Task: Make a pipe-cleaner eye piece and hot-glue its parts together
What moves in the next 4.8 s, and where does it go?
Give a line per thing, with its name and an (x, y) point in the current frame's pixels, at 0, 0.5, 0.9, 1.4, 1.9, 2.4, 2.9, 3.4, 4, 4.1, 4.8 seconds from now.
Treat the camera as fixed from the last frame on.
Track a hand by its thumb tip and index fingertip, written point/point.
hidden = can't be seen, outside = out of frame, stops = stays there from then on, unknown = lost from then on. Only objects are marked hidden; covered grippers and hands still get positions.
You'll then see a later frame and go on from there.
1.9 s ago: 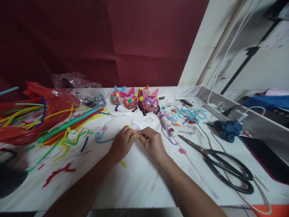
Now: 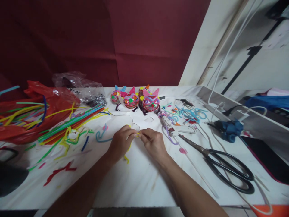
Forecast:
right hand: (140, 134)/(137, 137) (138, 134)/(138, 136) (139, 132)/(139, 132) (138, 132)/(139, 132) (140, 134)/(136, 136) (139, 133)/(137, 134) (139, 133)/(137, 135) (139, 132)/(139, 132) stops

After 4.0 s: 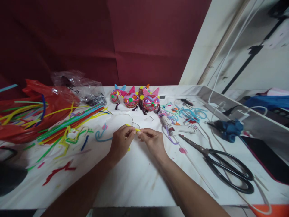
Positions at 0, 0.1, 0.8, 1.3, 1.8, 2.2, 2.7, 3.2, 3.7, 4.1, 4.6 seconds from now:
right hand: (137, 132)/(137, 132) (137, 133)/(136, 131) (138, 132)/(138, 131) (139, 130)/(139, 130) (140, 134)/(136, 136) (140, 133)/(137, 135) (140, 131)/(139, 131) (140, 134)/(136, 137) (140, 133)/(136, 137) (141, 132)/(138, 133) (139, 135)/(135, 137)

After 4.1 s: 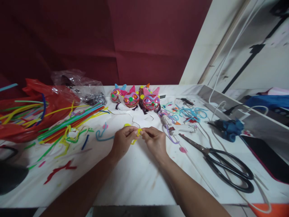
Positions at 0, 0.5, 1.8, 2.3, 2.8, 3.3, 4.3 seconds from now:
left hand: (139, 132)/(138, 131) (135, 134)/(137, 135) (137, 133)/(138, 130) (134, 133)/(137, 134) (134, 132)/(138, 135) (133, 129)/(135, 133) (135, 131)/(137, 134)
right hand: (141, 131)/(138, 133) (140, 134)/(135, 137) (140, 132)/(140, 133) (138, 133)/(138, 132) (141, 135)/(139, 139) (141, 133)/(140, 134) (141, 133)/(138, 135)

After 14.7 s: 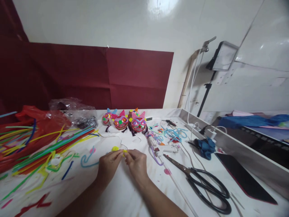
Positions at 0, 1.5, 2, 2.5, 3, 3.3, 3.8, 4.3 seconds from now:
yellow pipe-cleaner coil: (115, 148) (118, 149) (117, 149) (125, 152) stops
left hand: (121, 153)/(124, 152) (118, 149)/(115, 151) (117, 148)/(114, 150) (123, 150)/(122, 151) (124, 150)/(123, 152) (123, 150)/(122, 152) (126, 151)/(124, 153) (123, 152)/(123, 153)
right hand: (126, 152)/(122, 156) (132, 145)/(130, 146) (127, 150)/(127, 147) (126, 154)/(128, 160) (126, 153)/(127, 158) (125, 152)/(127, 155) (126, 152)/(127, 152) (125, 154)/(127, 154)

